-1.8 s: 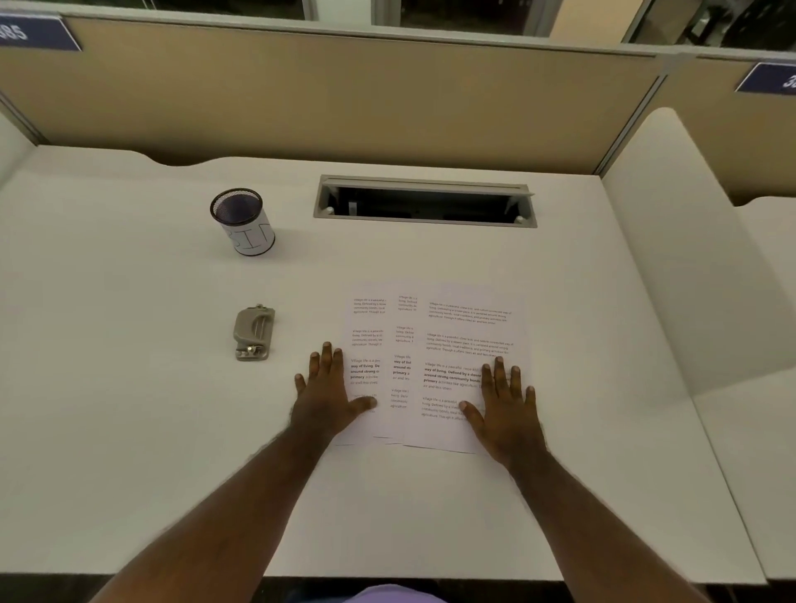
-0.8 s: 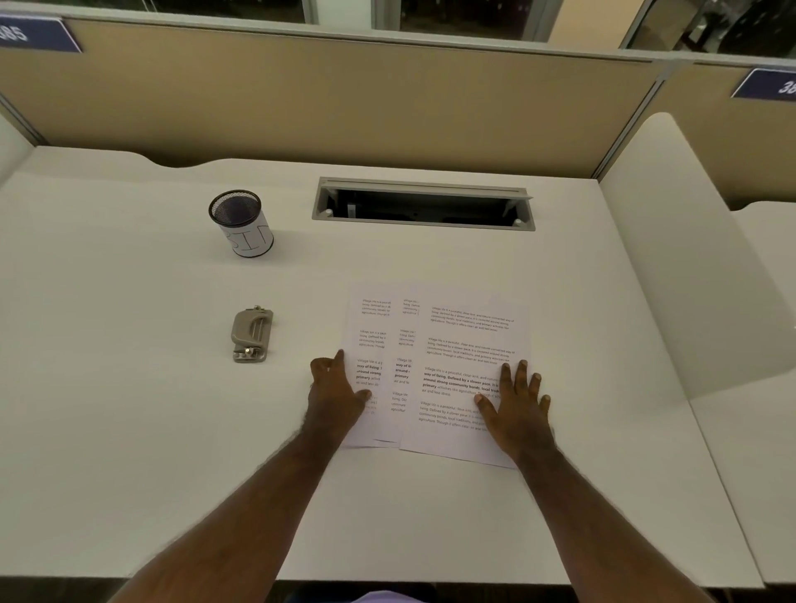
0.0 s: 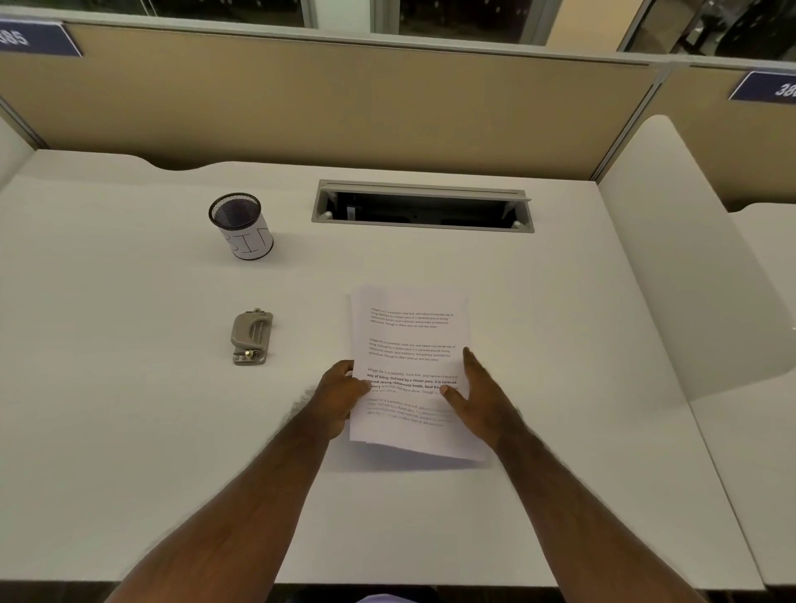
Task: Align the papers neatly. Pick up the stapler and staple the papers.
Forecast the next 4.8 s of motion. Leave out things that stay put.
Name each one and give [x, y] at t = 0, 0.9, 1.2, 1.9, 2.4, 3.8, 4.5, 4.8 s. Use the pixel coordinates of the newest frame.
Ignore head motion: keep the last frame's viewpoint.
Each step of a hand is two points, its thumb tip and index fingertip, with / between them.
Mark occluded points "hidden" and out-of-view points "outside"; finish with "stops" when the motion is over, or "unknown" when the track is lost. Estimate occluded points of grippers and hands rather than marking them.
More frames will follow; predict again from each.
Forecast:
stack of printed papers: [413, 370] [415, 298] [422, 315] [422, 305] [389, 269] [414, 320] [429, 296] [418, 290]
left hand: [367, 387]/[370, 371] [368, 301]/[369, 283] [381, 310]/[381, 289] [387, 303]/[383, 280] [363, 290]/[361, 271] [328, 320]/[327, 312] [341, 302]/[356, 298] [363, 289]/[367, 280]
right hand: [444, 387]/[469, 350] [466, 330]/[460, 317] [457, 333]/[459, 314] [448, 322]/[451, 304] [465, 334]/[488, 322] [484, 333]/[496, 317] [475, 318]/[471, 302] [460, 313]/[458, 300]

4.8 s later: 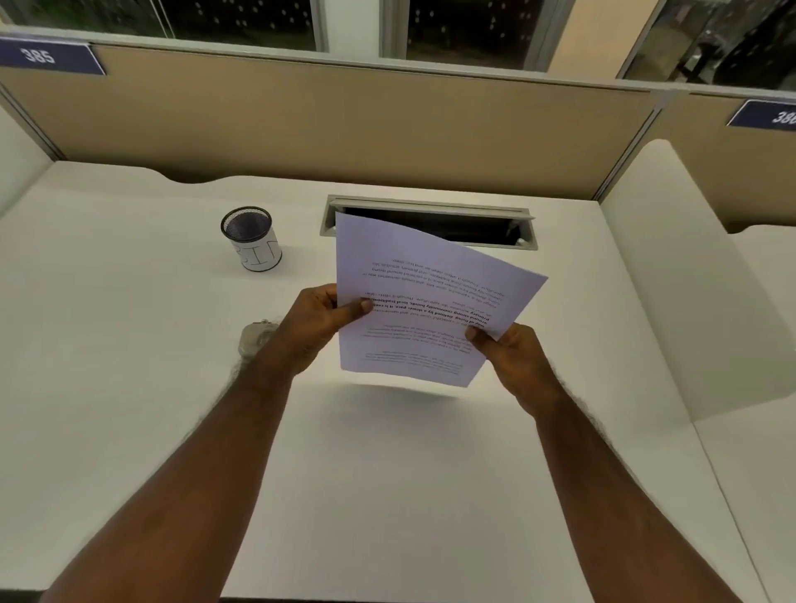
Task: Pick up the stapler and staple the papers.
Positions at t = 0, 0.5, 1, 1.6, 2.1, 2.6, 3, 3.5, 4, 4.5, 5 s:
stack of printed papers: [425, 305] [423, 315] [403, 305] [411, 318] [418, 340] [406, 315] [411, 335] [407, 354] stops
metal hole punch (stapler): [255, 338] [255, 338] [255, 338] [255, 338] [255, 338] [255, 338] [255, 338] [252, 343] [292, 330] [322, 337] [336, 336]
left hand: [371, 303]/[375, 294] [369, 320]/[371, 308] [363, 332]/[366, 320] [324, 306]/[327, 296] [332, 338]/[333, 326] [355, 362]/[353, 350] [376, 422]/[376, 430] [250, 344]/[242, 354] [299, 335]/[294, 342] [329, 342]/[325, 349] [348, 342]/[337, 342]
right hand: [467, 328]/[464, 315] [466, 339]/[463, 332] [454, 367]/[450, 353] [489, 344]/[485, 332] [486, 356]/[484, 348] [446, 345]/[448, 341] [454, 357]/[448, 347] [449, 372]/[441, 364] stops

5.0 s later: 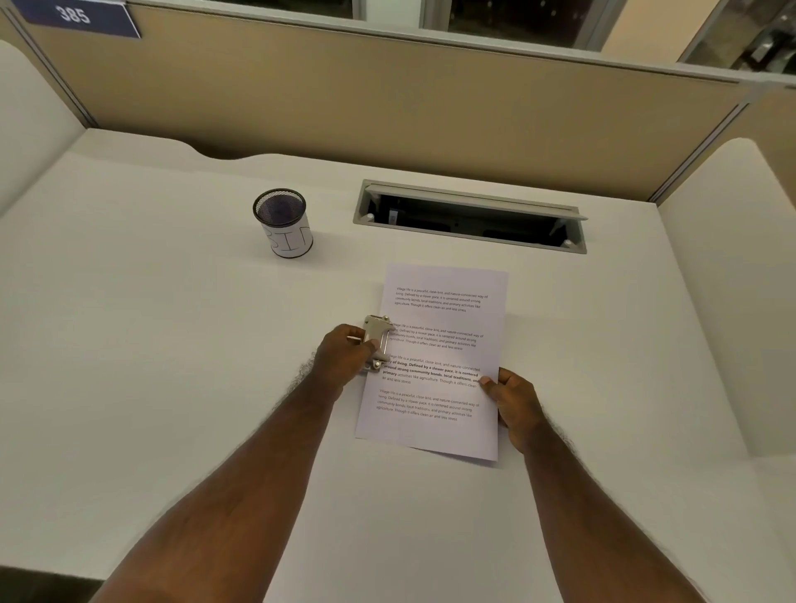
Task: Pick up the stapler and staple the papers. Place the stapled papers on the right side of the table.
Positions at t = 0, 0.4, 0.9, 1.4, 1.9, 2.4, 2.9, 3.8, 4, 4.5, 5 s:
stack of printed papers: [438, 359] [437, 359] [435, 357] [442, 360] [451, 358] [448, 358] [454, 354] [475, 325] [486, 322] [544, 321] [563, 342]
metal hole punch (stapler): [376, 342] [374, 343] [374, 341] [363, 340] [301, 337] stops
left hand: [381, 342]/[368, 341] [380, 350]/[370, 349] [376, 349]/[366, 347] [363, 340]/[354, 346] [293, 333]/[287, 344] [290, 329]/[276, 318] [392, 346]/[378, 320] [399, 324]/[404, 318] [410, 316]/[413, 314] [483, 307]/[487, 298] [509, 322]/[510, 311]
right hand: [482, 381]/[475, 374] [481, 381]/[475, 374] [481, 381]/[475, 373] [485, 383]/[478, 376] [490, 389]/[484, 377] [489, 388]/[483, 379] [496, 385]/[489, 374] [514, 365]/[512, 356] [534, 359]/[529, 348] [600, 344]/[597, 335] [607, 356]/[605, 353]

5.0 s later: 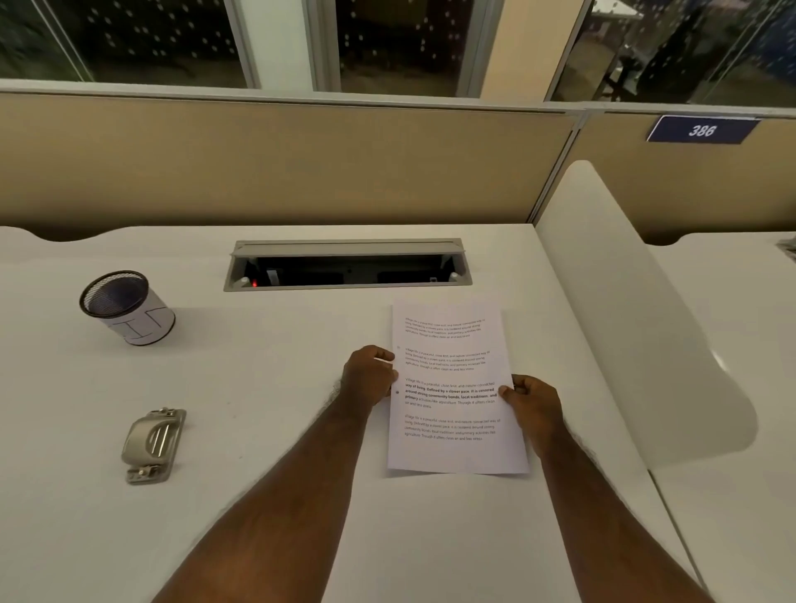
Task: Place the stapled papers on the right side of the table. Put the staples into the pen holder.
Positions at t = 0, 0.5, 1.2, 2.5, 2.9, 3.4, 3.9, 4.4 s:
left hand: [394, 376]/[393, 363] [371, 367]/[378, 361] [204, 413]/[223, 396] [227, 482]/[231, 460] [218, 478]/[221, 482] [199, 497]/[196, 498] [188, 451]/[184, 462] [89, 332]/[98, 333]
right hand: [500, 391]/[498, 387] [513, 384]/[524, 371] [330, 419]/[325, 401] [239, 463]/[239, 455] [243, 451]/[243, 454] [251, 451]/[245, 453] [246, 429]/[251, 444] [172, 331]/[183, 349]

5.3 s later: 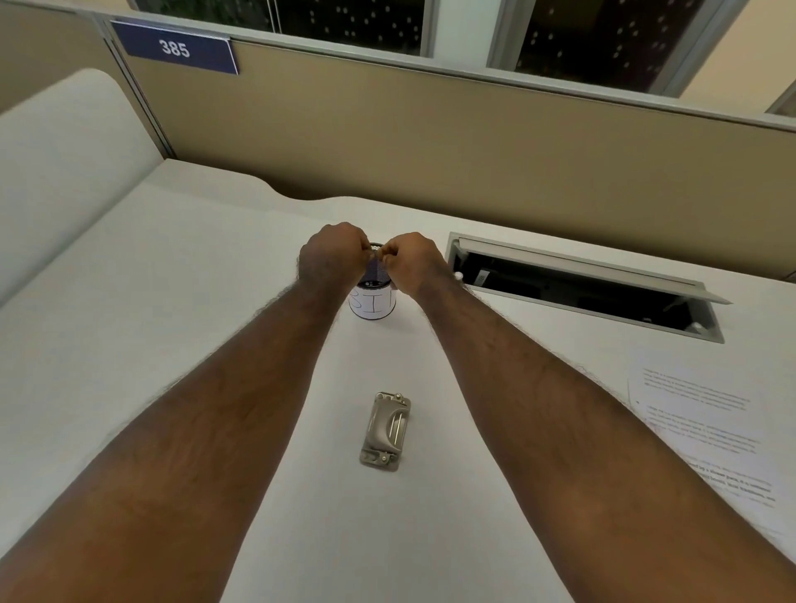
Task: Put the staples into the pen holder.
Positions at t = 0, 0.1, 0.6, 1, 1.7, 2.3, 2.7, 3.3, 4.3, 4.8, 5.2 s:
left hand: [360, 254]/[364, 255] [358, 246]/[364, 250] [344, 351]/[339, 319] [338, 421]/[332, 387] stops
right hand: [391, 261]/[377, 266] [391, 260]/[376, 263] [474, 344]/[464, 332] [494, 511]/[488, 480] [462, 481]/[462, 483] [469, 520]/[471, 521] [506, 474]/[500, 488] [477, 485]/[477, 499] [472, 487]/[478, 487] [506, 403]/[502, 414] [407, 263]/[409, 278]

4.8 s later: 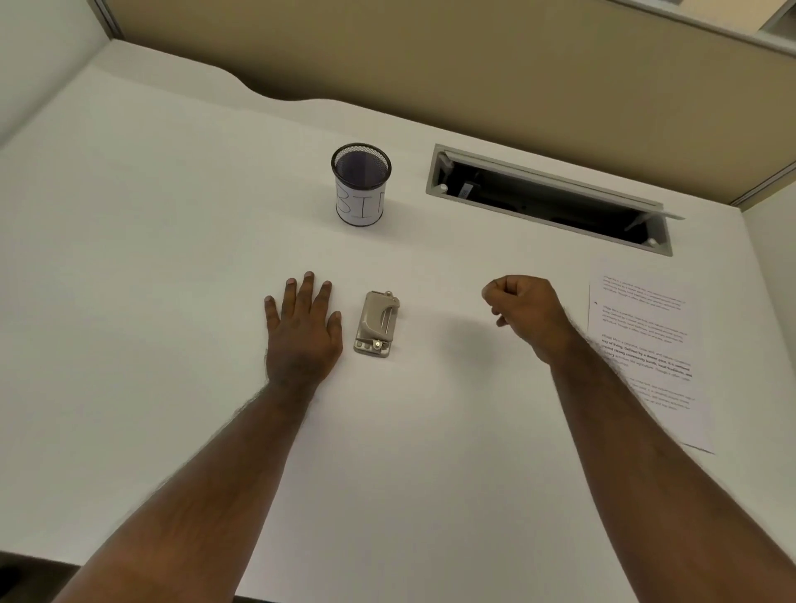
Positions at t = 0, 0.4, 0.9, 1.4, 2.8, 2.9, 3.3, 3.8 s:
right hand: [489, 295]/[484, 304] [401, 161]/[402, 178] [379, 161]/[365, 163] [435, 192]/[429, 186] [467, 366]/[465, 366] [464, 367]/[464, 368] [501, 331]/[500, 342] [426, 189]/[426, 206]

